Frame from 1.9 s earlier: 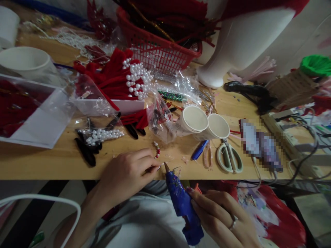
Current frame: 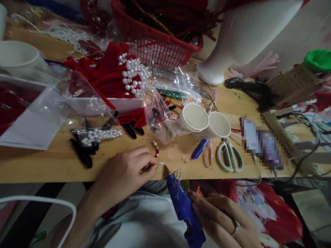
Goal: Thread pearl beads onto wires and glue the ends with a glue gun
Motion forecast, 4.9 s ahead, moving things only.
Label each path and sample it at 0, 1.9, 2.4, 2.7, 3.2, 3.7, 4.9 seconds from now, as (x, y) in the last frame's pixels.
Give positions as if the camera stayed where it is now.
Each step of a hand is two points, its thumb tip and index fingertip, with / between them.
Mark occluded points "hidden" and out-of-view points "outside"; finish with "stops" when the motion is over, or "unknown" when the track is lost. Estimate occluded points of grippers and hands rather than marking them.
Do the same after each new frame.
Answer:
blue hot glue gun: (183, 205) hidden (252, 128) stops
thin white cord with red and white beads: (159, 163) (158, 163) (157, 163) (157, 163) (156, 164) (158, 167) (166, 172)
left hand: (151, 163)/(154, 168) (151, 160)/(153, 168) (152, 157)/(151, 165) (150, 159)/(150, 165) (148, 158)/(151, 165) (144, 160)/(154, 169) (157, 165)/(158, 171)

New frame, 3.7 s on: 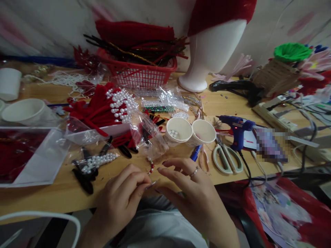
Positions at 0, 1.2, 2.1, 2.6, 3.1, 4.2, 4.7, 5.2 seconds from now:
thin white cord with red and white beads: (153, 183) (160, 186) (173, 186) (182, 186) (169, 175) (166, 185) (171, 185) (163, 180)
left hand: (139, 177)/(149, 185) (150, 181)/(153, 187) (162, 183)/(165, 189) (181, 184)/(180, 188) (163, 163)/(160, 169) (160, 167)/(155, 179) (158, 162)/(151, 173) (146, 174)/(142, 175)
right hand: (160, 182)/(157, 172) (171, 181)/(169, 192) (190, 186)/(178, 193) (199, 181)/(205, 204) (232, 177)/(236, 178) (180, 184)/(178, 192) (199, 184)/(191, 192) (173, 185)/(165, 172)

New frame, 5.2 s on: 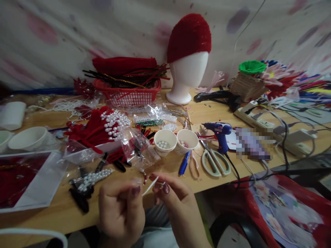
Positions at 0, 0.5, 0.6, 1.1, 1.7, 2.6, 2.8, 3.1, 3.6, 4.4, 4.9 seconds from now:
thin white cord with red and white beads: (150, 187) (156, 190) (156, 191) (157, 189) (161, 187) (163, 186) (163, 186) (167, 187) (166, 177) (153, 187) (153, 186)
left hand: (134, 182)/(132, 184) (149, 184)/(149, 186) (149, 184)/(150, 186) (149, 184)/(150, 186) (153, 183)/(154, 184) (155, 179)/(156, 180) (155, 179)/(156, 180) (158, 175)/(160, 180) (160, 175)/(164, 175) (148, 180)/(151, 181) (149, 179)/(153, 181)
right hand: (158, 190)/(153, 179) (166, 184)/(167, 180) (166, 184)/(168, 181) (166, 179)/(167, 179) (170, 181)/(173, 180) (174, 179)/(175, 179) (176, 180)/(172, 182) (184, 184)/(180, 186) (174, 177)/(173, 175) (162, 191)/(155, 194) (158, 193)/(157, 193)

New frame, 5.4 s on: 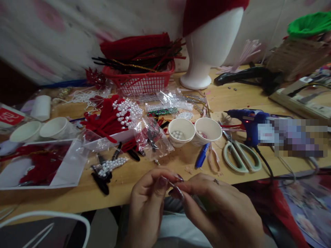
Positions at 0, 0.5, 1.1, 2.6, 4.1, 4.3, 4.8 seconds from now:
thin white cord with red and white beads: (171, 183) (170, 183) (172, 183) (164, 184) (165, 186) (164, 185) (165, 183)
left hand: (166, 175)/(173, 181) (165, 176)/(173, 181) (166, 176)/(174, 181) (161, 180)/(159, 180) (157, 181)/(163, 185) (157, 181)/(163, 184) (154, 186)/(161, 186)
right hand: (178, 189)/(176, 191) (177, 187)/(175, 192) (178, 188)/(176, 193) (172, 189)/(161, 191) (173, 190)/(164, 192) (175, 188)/(163, 192) (175, 190)/(162, 195)

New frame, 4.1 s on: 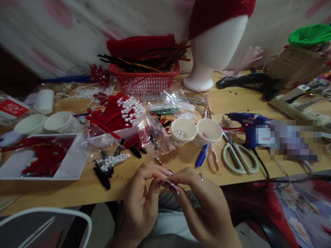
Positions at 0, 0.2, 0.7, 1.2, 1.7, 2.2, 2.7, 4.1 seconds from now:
left hand: (160, 176)/(165, 180) (160, 176)/(166, 179) (157, 181)/(164, 181) (157, 180)/(161, 179) (163, 179)/(166, 184) (157, 176)/(163, 179) (158, 173)/(164, 181) (158, 181)/(164, 187)

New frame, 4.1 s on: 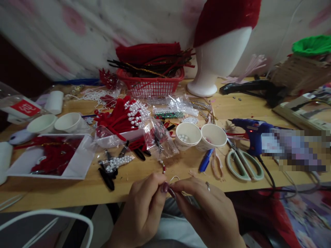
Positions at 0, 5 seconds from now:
thin white cord with red and white beads: (171, 184) (162, 184)
right hand: (177, 189)/(173, 191) (162, 186)/(159, 191)

